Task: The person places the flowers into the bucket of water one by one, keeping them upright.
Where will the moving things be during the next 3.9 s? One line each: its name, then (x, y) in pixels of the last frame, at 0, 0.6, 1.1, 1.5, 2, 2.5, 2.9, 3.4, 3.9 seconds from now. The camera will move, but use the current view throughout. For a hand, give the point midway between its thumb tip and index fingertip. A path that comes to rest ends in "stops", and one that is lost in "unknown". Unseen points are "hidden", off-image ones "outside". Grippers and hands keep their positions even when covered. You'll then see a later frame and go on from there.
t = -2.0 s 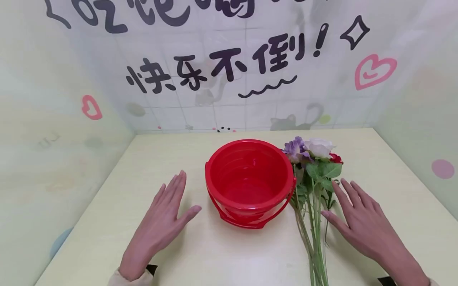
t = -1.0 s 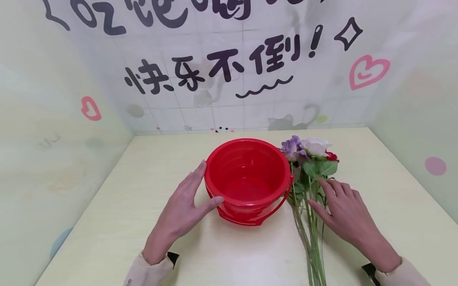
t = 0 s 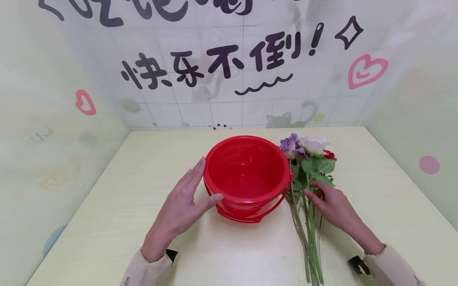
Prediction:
white rose: (311, 183) (310, 183) (313, 182) (316, 177) (322, 167) (326, 156) (330, 139) (325, 118) (309, 105)
right hand: (299, 189) (300, 191) (303, 187) (307, 181) (314, 172) (318, 161) (321, 146) (315, 121) (302, 101)

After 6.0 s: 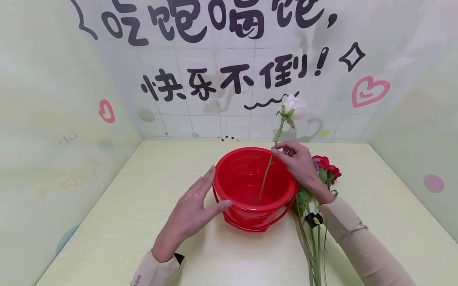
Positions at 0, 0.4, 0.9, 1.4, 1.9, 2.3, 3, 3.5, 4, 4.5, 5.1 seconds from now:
white rose: (275, 148) (274, 150) (273, 152) (267, 153) stops
right hand: (266, 151) (266, 154) (266, 158) (267, 158) (268, 158) (271, 157) (298, 160) (315, 180) (318, 195) (313, 202) (313, 202)

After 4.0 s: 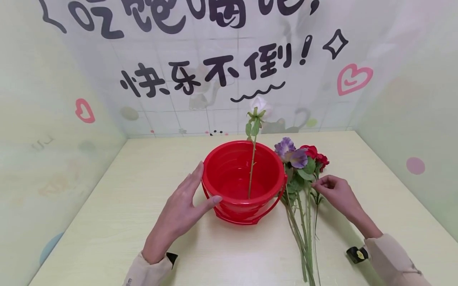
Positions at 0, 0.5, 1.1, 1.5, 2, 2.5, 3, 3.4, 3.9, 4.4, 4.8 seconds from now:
red rose: (308, 184) (309, 185) (309, 185) (310, 184) (313, 181) (316, 178) (322, 171) (322, 163) (315, 155) (307, 139) (297, 127)
right hand: (307, 186) (302, 193) (302, 193) (304, 189) (305, 183) (309, 178) (313, 169) (315, 163) (307, 155) (298, 139) (290, 127)

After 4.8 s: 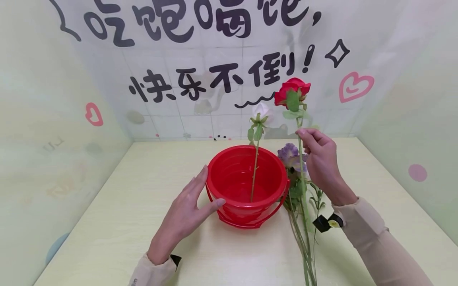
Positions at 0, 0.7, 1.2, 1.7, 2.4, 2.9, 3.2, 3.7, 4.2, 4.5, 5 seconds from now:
red rose: (299, 132) (294, 130) (287, 138) (279, 145) (273, 150) (273, 152) (273, 153) (272, 155) stops
right hand: (292, 132) (288, 129) (280, 140) (273, 147) (267, 152) (266, 155) stops

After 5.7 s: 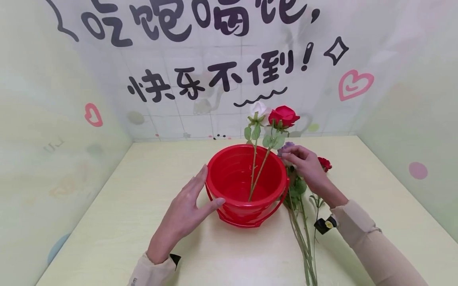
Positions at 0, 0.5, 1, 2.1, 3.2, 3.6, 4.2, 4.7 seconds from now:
purple iris: (288, 181) (288, 181) (288, 181) (289, 182) (303, 163) (308, 163) (316, 159) (318, 160)
right hand: (276, 154) (289, 167) (286, 182) (281, 185) (295, 166) (300, 165) (307, 159) (308, 160)

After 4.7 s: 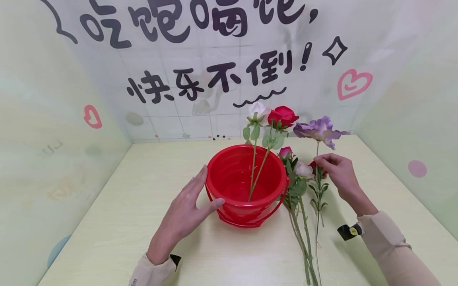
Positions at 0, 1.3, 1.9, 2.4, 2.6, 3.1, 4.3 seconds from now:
purple iris: (317, 160) (314, 140) (297, 131) (289, 125) (289, 123) (287, 128) (284, 153)
right hand: (307, 160) (303, 142) (288, 131) (281, 126) (281, 123) (279, 128) (275, 153)

